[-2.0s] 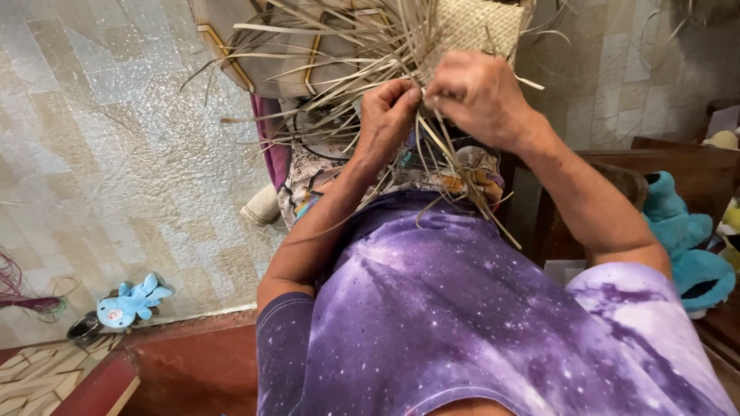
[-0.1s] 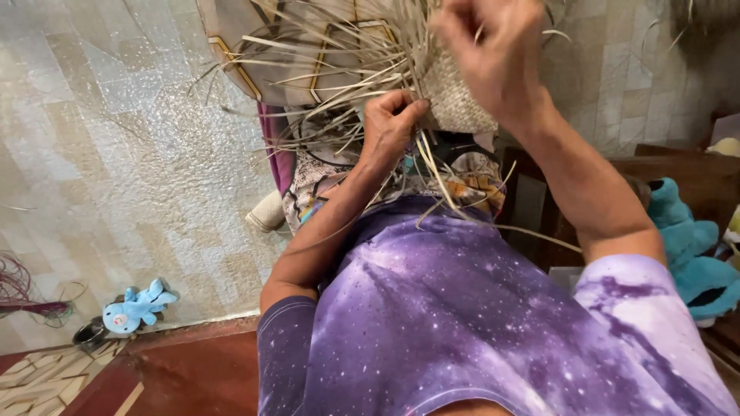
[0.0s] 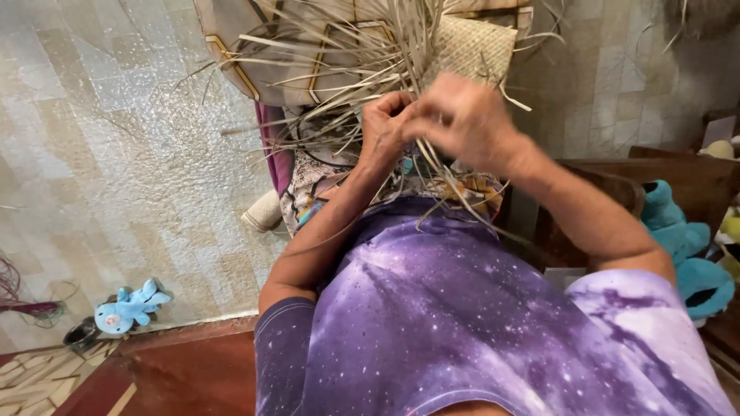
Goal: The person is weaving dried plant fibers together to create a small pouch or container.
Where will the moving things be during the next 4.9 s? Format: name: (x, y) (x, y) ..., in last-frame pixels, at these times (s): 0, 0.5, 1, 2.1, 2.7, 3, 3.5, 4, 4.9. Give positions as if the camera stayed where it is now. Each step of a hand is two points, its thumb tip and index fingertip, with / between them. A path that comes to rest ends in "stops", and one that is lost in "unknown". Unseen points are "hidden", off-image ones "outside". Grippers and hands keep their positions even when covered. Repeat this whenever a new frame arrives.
left hand: (427, 101)/(421, 114) (422, 107)/(419, 101) (430, 104)/(420, 98) (426, 104)/(416, 100) (417, 101)/(411, 96) (415, 97)/(406, 96) (420, 93)/(422, 101) (419, 91)/(419, 107) (423, 109)/(414, 107)
right hand: (411, 115)/(428, 114) (422, 138)/(426, 136) (434, 108)/(432, 100) (423, 80)/(419, 85) (409, 86)/(408, 93) (418, 84)/(411, 86) (429, 75)/(437, 78) (373, 178)/(361, 178) (436, 122)/(435, 118)

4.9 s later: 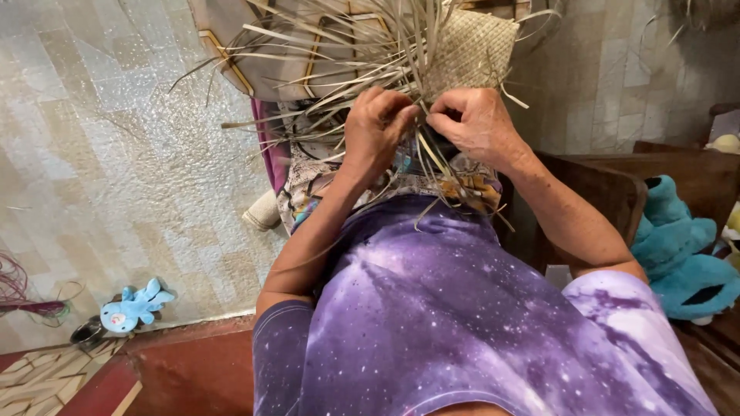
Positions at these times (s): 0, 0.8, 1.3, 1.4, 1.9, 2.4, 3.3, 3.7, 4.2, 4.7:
woven straw pouch with loose fibers: (460, 62) (452, 58) (453, 55) (453, 55) (453, 61) (457, 61) (454, 60) (452, 60) (455, 64) (439, 45)
left hand: (415, 104)/(407, 103) (407, 113)/(411, 111) (407, 103)/(412, 99) (411, 101)/(409, 101) (413, 104)/(416, 109) (418, 103)/(419, 106) (415, 102)/(417, 100) (412, 98)/(413, 106) (416, 100)/(416, 104) (405, 91)/(409, 99)
right hand: (429, 117)/(428, 113) (411, 100)/(410, 96) (404, 91)/(412, 97) (402, 88)/(414, 95) (412, 112)/(419, 117) (413, 98)/(419, 96) (420, 86)/(410, 71) (418, 77)/(421, 80) (428, 124)/(429, 127) (423, 112)/(419, 118)

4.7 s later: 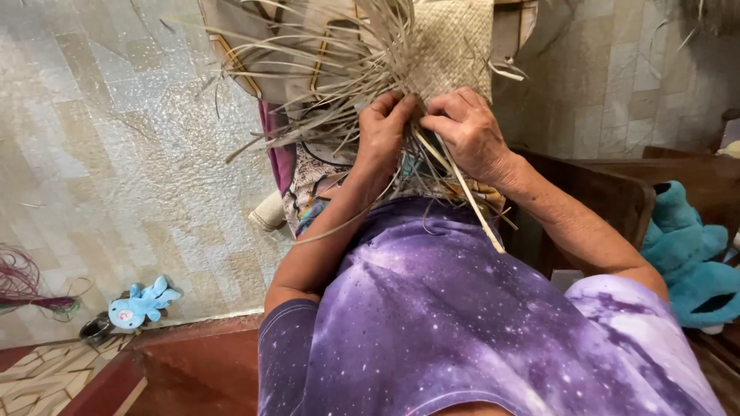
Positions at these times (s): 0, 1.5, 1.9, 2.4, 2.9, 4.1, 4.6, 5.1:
left hand: (411, 96)/(416, 104) (398, 91)/(396, 85) (397, 83)/(396, 100) (395, 161)/(391, 171) (397, 99)/(388, 98) (400, 100)/(400, 96) (403, 100)/(405, 105) (412, 99)/(410, 107)
right hand: (428, 117)/(424, 123) (409, 88)/(406, 88) (387, 130)/(381, 127) (419, 96)/(426, 97) (415, 118)/(417, 117) (397, 84)/(400, 88) (409, 109)/(404, 108) (396, 83)/(402, 84)

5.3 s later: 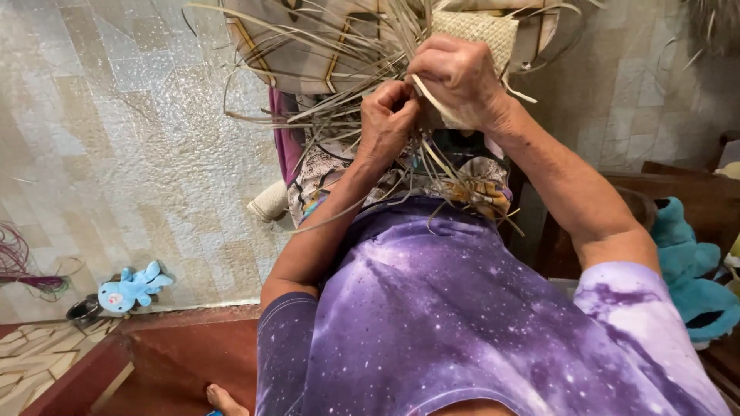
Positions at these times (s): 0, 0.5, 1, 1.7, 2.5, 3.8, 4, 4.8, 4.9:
left hand: (413, 104)/(413, 106) (428, 104)/(427, 100) (422, 102)/(414, 93) (414, 95)/(410, 88) (415, 93)/(401, 97) (430, 83)/(417, 91) (423, 87)/(419, 84) (411, 100)/(421, 91) (412, 101)/(422, 95)
right hand: (406, 65)/(410, 74) (425, 123)/(429, 115) (434, 101)/(424, 86) (416, 63)/(406, 73) (411, 79)/(400, 86) (436, 119)/(453, 65) (445, 111)/(456, 66) (414, 70)/(420, 73) (412, 74)/(419, 74)

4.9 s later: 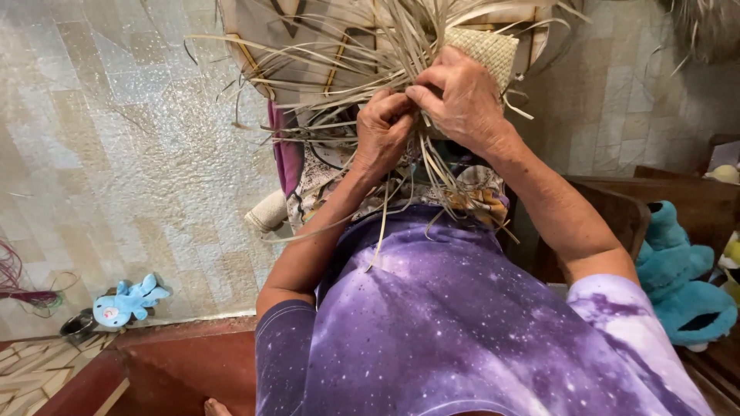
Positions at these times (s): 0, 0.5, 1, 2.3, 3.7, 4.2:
woven straw pouch with loose fibers: (460, 72) (458, 82) (457, 97) (445, 90) (444, 133) (421, 146)
left hand: (411, 112)/(420, 106) (414, 114)/(420, 115) (416, 120)/(413, 124) (395, 146)/(375, 83) (419, 92)/(298, 16) (236, 86)/(130, 58)
right hand: (410, 86)/(417, 86) (433, 143)/(433, 142) (517, 91)/(515, 76) (476, 81)/(491, 55) (448, 164)/(486, 107) (472, 168)/(493, 132)

